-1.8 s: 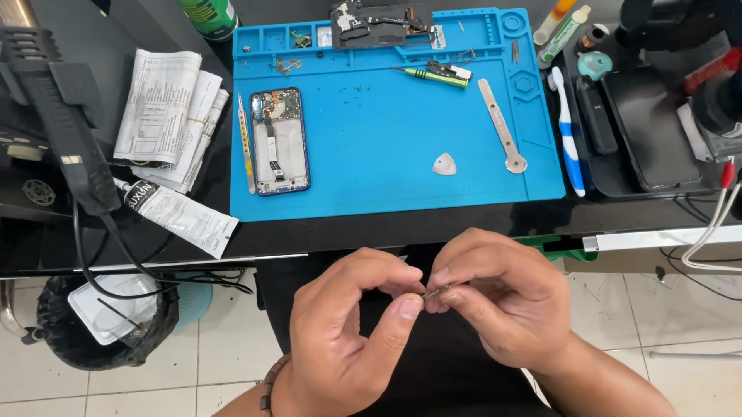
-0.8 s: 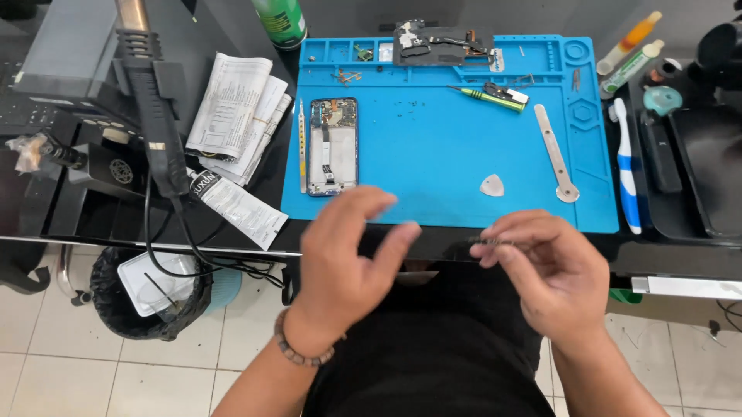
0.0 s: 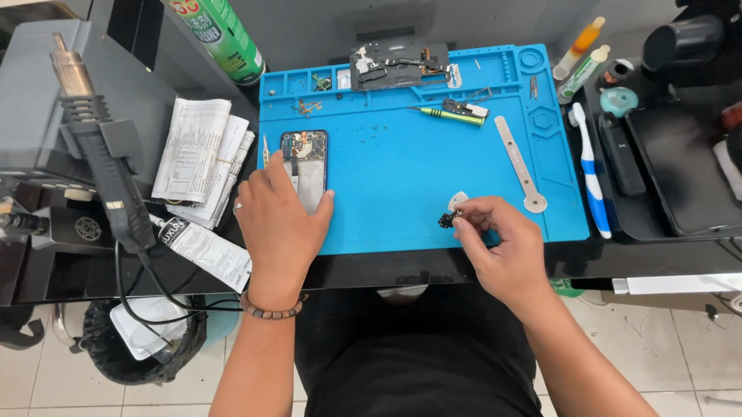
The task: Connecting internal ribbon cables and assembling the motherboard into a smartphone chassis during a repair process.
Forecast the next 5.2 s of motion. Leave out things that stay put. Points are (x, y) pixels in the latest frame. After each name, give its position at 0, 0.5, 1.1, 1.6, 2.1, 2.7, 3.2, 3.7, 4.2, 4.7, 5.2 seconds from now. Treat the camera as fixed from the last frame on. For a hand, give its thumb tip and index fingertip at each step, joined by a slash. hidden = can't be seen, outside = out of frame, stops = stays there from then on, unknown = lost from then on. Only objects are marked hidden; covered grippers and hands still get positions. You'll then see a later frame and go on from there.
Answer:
open smartphone chassis: (305, 174) (306, 176) (304, 184) (308, 207) (356, 295) (382, 313) (385, 314) (384, 309) (392, 313) (381, 321) (380, 325)
small charging port circuit board: (449, 219) (454, 212) (461, 213) (458, 209) (447, 201) stops
left hand: (328, 195)/(275, 157) (326, 202)/(273, 150) (290, 207)/(242, 162) (291, 204)/(275, 179) (340, 274)/(333, 219) (371, 314)/(347, 266) (374, 315)/(347, 266) (377, 316)/(345, 259) (397, 327)/(344, 255) (385, 332)/(336, 263) (379, 321)/(335, 263)
right hand: (461, 219)/(459, 209) (466, 209)/(462, 204) (475, 211)/(471, 207) (471, 205)/(468, 199) (410, 291)/(386, 259) (417, 347)/(413, 301) (417, 364)/(416, 304) (418, 359)/(413, 303) (425, 364)/(420, 305) (414, 371)/(410, 310) (463, 219)/(468, 197)

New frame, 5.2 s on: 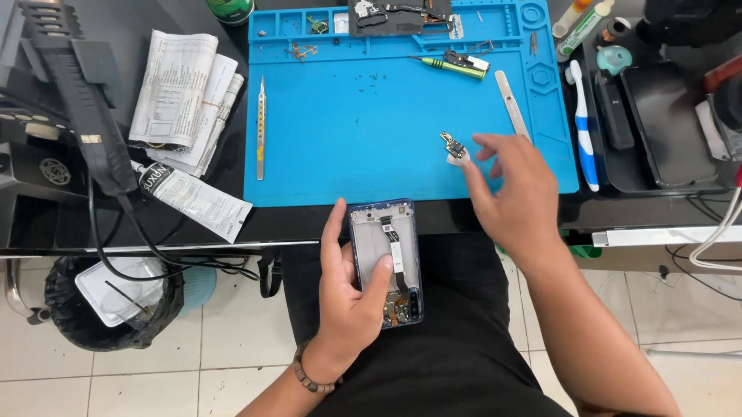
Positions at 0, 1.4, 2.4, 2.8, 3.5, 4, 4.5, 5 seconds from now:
open smartphone chassis: (387, 263) (410, 286) (407, 288) (404, 287) (407, 287) (405, 258) (419, 74) (422, 83)
small charging port circuit board: (453, 146) (423, 244) (401, 259) (401, 250) (400, 248) (399, 213) outside (422, 25)
left hand: (386, 259)/(341, 204) (397, 262)/(387, 221) (392, 268)/(405, 263) (392, 269)/(376, 219) (389, 264)/(393, 246) (385, 228)/(387, 217) (406, 15)/outside (409, 36)/(417, 20)
right hand: (467, 164)/(473, 142) (440, 250)/(435, 233) (417, 254)/(411, 248) (419, 247)/(422, 243) (419, 242)/(423, 246) (415, 208)/(418, 211) (441, 4)/(444, 4) (436, 33)/(437, 25)

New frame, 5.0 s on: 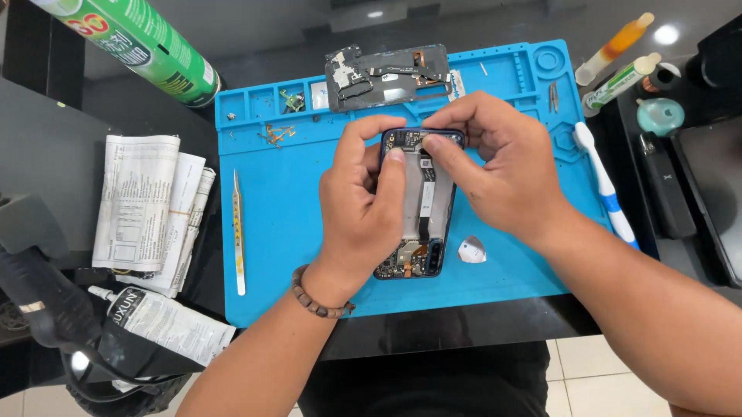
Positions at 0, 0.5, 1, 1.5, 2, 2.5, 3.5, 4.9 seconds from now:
open smartphone chassis: (417, 204) (419, 205) (418, 210) (416, 206) (417, 205) (376, 96) (335, 114) (302, 114)
small charging port circuit board: (410, 140) (412, 143) (415, 148) (411, 143) (417, 140) (453, 127) (380, 184) (356, 169)
black loudspeaker module: (471, 137) (471, 137) (471, 137) (471, 137) (471, 137) (471, 137) (471, 137) (455, 130)
left hand: (395, 152)/(405, 130) (397, 148)/(405, 155) (405, 157)/(408, 159) (397, 147)/(407, 152) (405, 144)/(415, 138) (328, 125)/(334, 71) (326, 129)/(300, 84) (279, 110)/(246, 81)
right hand: (430, 139)/(430, 127) (429, 142)/(427, 129) (435, 144)/(430, 134) (432, 142)/(428, 130) (432, 139)/(418, 123) (443, 138)/(444, 83) (442, 124)/(433, 110) (464, 128)/(459, 116)

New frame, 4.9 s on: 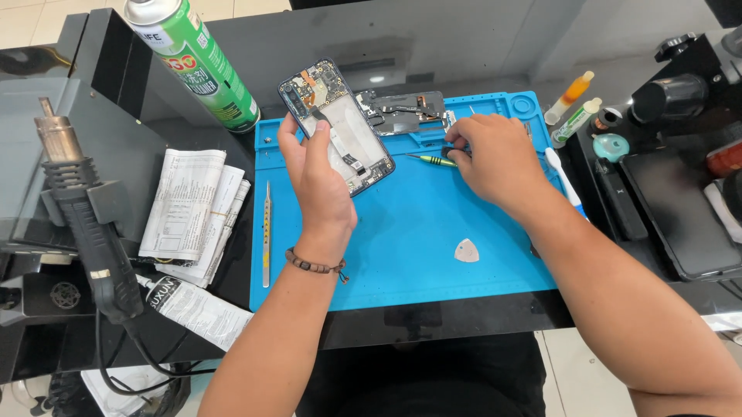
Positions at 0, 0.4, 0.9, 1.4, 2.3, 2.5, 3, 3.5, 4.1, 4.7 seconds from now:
open smartphone chassis: (336, 129) (338, 128) (356, 122) (382, 111) (384, 107) (380, 110) (328, 103) (325, 95) (331, 92) (386, 115)
small charging port circuit board: (374, 173) (376, 174) (395, 170) (416, 170) (416, 167) (411, 171) (376, 144) (377, 141) (380, 143) (414, 172)
black ribbon cable: (403, 109) (403, 109) (403, 109) (403, 109) (403, 109) (403, 109) (403, 109) (401, 113) (408, 103) (445, 107)
left hand: (323, 122)/(296, 106) (324, 123)/(296, 107) (368, 142)/(319, 99) (403, 171)/(341, 93) (404, 163)/(349, 89) (402, 162)/(344, 86) (361, 144)/(291, 99) (363, 143)/(288, 87) (371, 148)/(292, 80) (405, 174)/(349, 94)
right hand: (458, 152)/(453, 143) (456, 155)/(453, 147) (430, 147)/(421, 134) (423, 162)/(411, 161) (425, 163)/(410, 157) (416, 167)/(403, 162) (455, 126)/(455, 106) (441, 118)/(443, 113) (443, 118)/(442, 111) (433, 142)/(433, 139)

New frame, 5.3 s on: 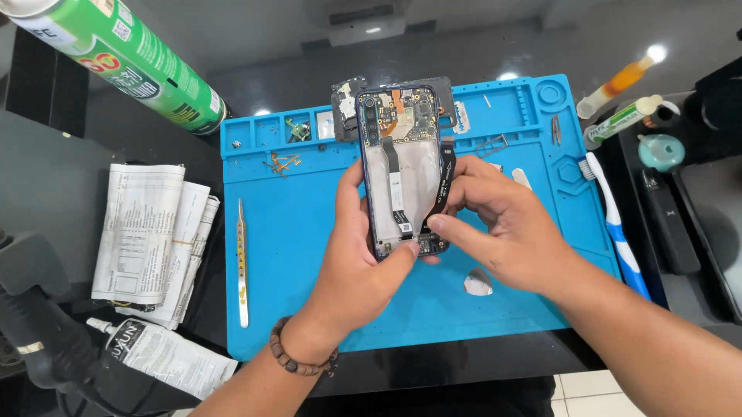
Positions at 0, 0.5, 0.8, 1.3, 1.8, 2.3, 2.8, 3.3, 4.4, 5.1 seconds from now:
small charging port circuit board: (429, 246) (425, 248) (426, 248) (426, 247) (427, 248) (425, 247) (429, 248) (432, 243) (452, 232) (455, 231)
black ribbon cable: (444, 185) (441, 187) (438, 191) (437, 191) (437, 191) (433, 194) (434, 188) (431, 188) (426, 181) (428, 180)
left hand: (418, 241)/(376, 156) (416, 242)/(372, 155) (417, 242)/(373, 154) (417, 242)/(373, 154) (418, 242)/(374, 154) (421, 234)/(371, 155) (426, 232)/(376, 157) (421, 236)/(374, 156) (393, 213)/(373, 177) (360, 199)/(345, 162)
right hand: (433, 220)/(446, 229) (431, 226)/(445, 232) (429, 225)/(445, 230) (428, 225)/(442, 231) (428, 226)/(442, 231) (424, 228)/(434, 230) (424, 224)/(435, 228) (437, 215)/(436, 210) (426, 224)/(444, 150) (416, 251)/(439, 150)

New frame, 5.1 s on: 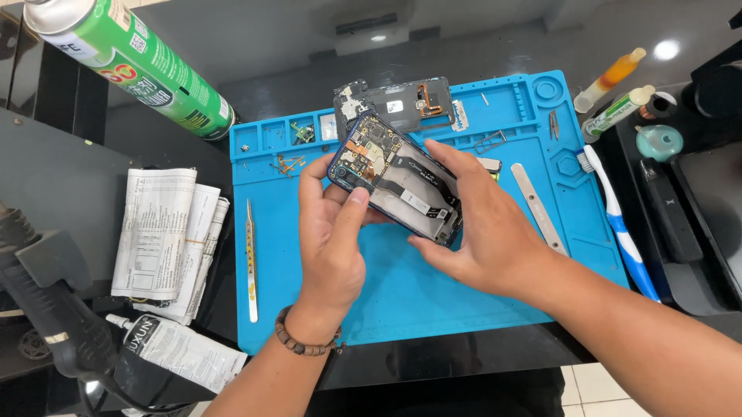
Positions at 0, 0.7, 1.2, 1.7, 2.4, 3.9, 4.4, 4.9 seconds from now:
open smartphone chassis: (398, 180) (394, 189) (380, 252) (374, 306) (380, 295) (382, 295) (390, 291) (388, 270)
small charging port circuit board: (452, 222) (450, 227) hidden hidden (433, 273) (438, 279) (433, 280) (407, 222)
black ribbon cable: (423, 173) (417, 180) (390, 234) (374, 282) (385, 276) (390, 276) (411, 275) (381, 241)
black loudspeaker module: (489, 164) (489, 164) (489, 164) (489, 164) (489, 164) (468, 164) (459, 159) (424, 178)
left hand: (359, 192)/(344, 159) (356, 189)/(344, 156) (380, 280)/(336, 192) (360, 330)/(344, 272) (374, 330)/(352, 266) (370, 331)/(361, 276) (402, 326)/(405, 253) (420, 285)/(383, 207)
right hand: (415, 242)/(433, 144) (414, 247)/(419, 156) (417, 295)/(380, 213) (413, 337)/(362, 271) (404, 301)/(377, 249) (480, 165)/(482, 152) (476, 160)/(472, 153) (434, 173)/(420, 158)

